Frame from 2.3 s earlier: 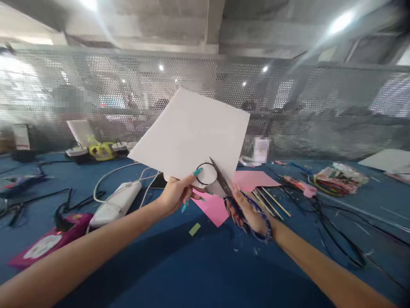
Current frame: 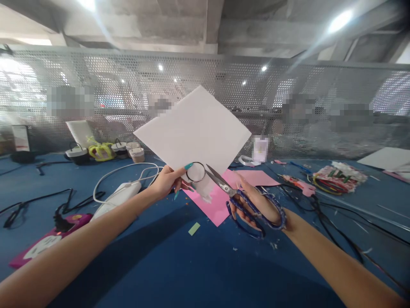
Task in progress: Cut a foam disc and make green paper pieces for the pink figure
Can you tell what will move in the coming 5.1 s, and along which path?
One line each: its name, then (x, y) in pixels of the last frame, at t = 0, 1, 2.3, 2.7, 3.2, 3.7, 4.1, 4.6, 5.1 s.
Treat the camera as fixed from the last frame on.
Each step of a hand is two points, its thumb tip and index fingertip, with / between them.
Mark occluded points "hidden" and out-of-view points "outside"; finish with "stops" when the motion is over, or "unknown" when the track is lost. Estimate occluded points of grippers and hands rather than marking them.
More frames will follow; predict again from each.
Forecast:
white foam sheet with drawn circle: (194, 139) (195, 146) (196, 138) (199, 137) (201, 143) (209, 128) (185, 136) (199, 142) (210, 152)
large scissors with blue wrapped handles: (241, 200) (239, 202) (236, 203) (233, 201) (232, 203) (230, 202) (231, 203) (235, 201) (238, 203)
left hand: (189, 168)/(184, 183) (190, 172)/(188, 184) (189, 169)/(187, 183) (188, 166)/(187, 182) (190, 168)/(186, 183) (189, 163)/(185, 173) (177, 155)/(174, 165) (188, 163)/(183, 170) (190, 167)/(183, 173)
right hand: (238, 175)/(235, 212) (238, 179)/(229, 210) (224, 195)/(233, 212) (221, 194)/(234, 213) (228, 194)/(231, 214) (234, 189)/(222, 209) (237, 181)/(225, 216) (244, 177)/(226, 211) (238, 180)/(236, 215)

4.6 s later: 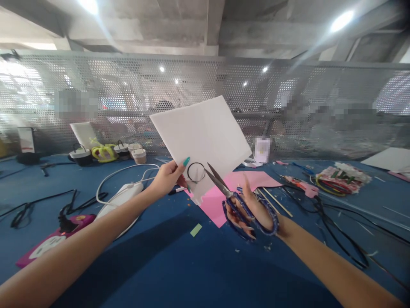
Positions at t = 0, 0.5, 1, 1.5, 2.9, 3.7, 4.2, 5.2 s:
white foam sheet with drawn circle: (201, 144) (211, 153) (214, 153) (216, 151) (226, 146) (234, 157) (208, 159) (213, 154)
large scissors with blue wrapped handles: (237, 202) (240, 204) (240, 204) (240, 206) (235, 208) (232, 207) (234, 197) (220, 193)
left hand: (190, 165)/(185, 171) (192, 168)/(185, 174) (191, 168)/(185, 176) (192, 167)/(186, 176) (194, 167)/(189, 166) (194, 169)/(189, 169) (179, 167)/(176, 168) (187, 175)/(180, 164)
right hand: (246, 178)/(228, 212) (240, 182)/(238, 216) (242, 187)/(234, 216) (230, 192)/(237, 215) (224, 197)/(237, 220) (238, 183)/(222, 221) (241, 170)/(227, 217) (214, 176)/(218, 202)

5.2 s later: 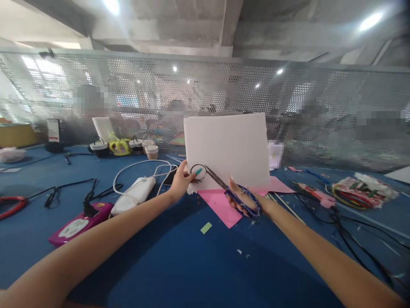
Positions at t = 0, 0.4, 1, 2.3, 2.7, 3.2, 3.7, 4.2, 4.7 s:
white foam sheet with drawn circle: (226, 153) (226, 159) (233, 161) stops
left hand: (199, 172)/(192, 161) (200, 174)/(193, 161) (203, 176)/(200, 166) stops
right hand: (229, 175)/(230, 201) (232, 172)/(230, 202) (233, 172)/(231, 202) (226, 185)/(233, 205) (227, 184)/(233, 204) (224, 186)/(233, 205) (222, 191)/(234, 206) (219, 195)/(234, 206) (220, 194)/(236, 206)

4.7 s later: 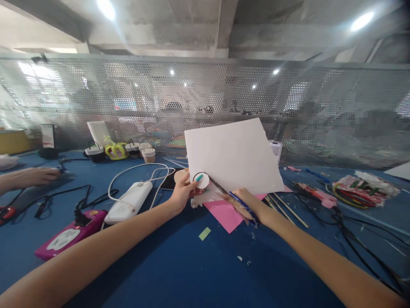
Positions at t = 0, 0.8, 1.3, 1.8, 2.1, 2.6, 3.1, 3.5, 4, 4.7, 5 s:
white foam sheet with drawn circle: (231, 161) (247, 169) (225, 162) (242, 170) (246, 167) (253, 165) (245, 171) stops
large scissors with blue wrapped handles: (233, 199) (236, 199) (237, 195) (242, 190) (241, 189) (246, 191) (239, 188) (239, 190) (237, 194) stops
left hand: (201, 181)/(196, 171) (199, 170)/(195, 164) (190, 171)/(186, 166) (201, 173)/(195, 163) (205, 177)/(201, 166) (209, 180)/(206, 172) (205, 179)/(204, 170) stops
right hand: (219, 198)/(236, 210) (239, 171)/(228, 212) (238, 175)/(238, 216) (244, 170)/(242, 207) (247, 174)/(239, 203) (238, 188)/(247, 206) (234, 176)/(238, 200) (225, 186)/(238, 201) (223, 186)/(236, 204) (230, 180)/(240, 208) (227, 187)/(239, 207)

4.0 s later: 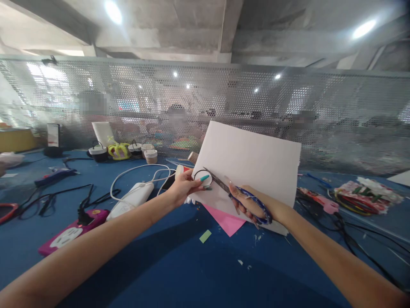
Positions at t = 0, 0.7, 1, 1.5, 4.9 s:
white foam sheet with drawn circle: (245, 175) (248, 174) (247, 175) (245, 174) (237, 229)
right hand: (225, 189)/(237, 207) (232, 183)/(242, 211) (228, 190)/(240, 210) (223, 192)/(237, 207) (241, 169)/(237, 207)

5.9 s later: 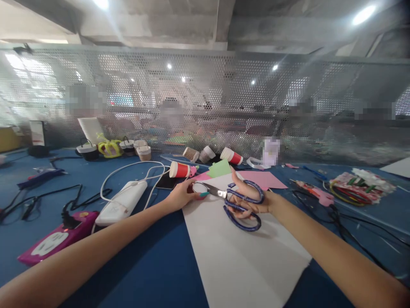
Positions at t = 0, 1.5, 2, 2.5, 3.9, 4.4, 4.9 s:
white foam sheet with drawn circle: (240, 241) (243, 241) (244, 242) (244, 241) (217, 252) stops
large scissors with blue wrapped handles: (233, 198) (236, 205) (237, 206) (238, 209) (252, 208) (254, 212) (243, 215)
left hand: (202, 194)/(200, 185) (205, 197)/(203, 184) (206, 197)/(203, 185) (206, 197)/(203, 185) (205, 201)/(210, 189) stops
right hand: (231, 173)/(236, 208) (233, 186)/(237, 211) (231, 188)/(237, 216) (230, 196)/(238, 217) (249, 181)/(255, 217) (249, 187)/(259, 220) (242, 190)/(248, 224)

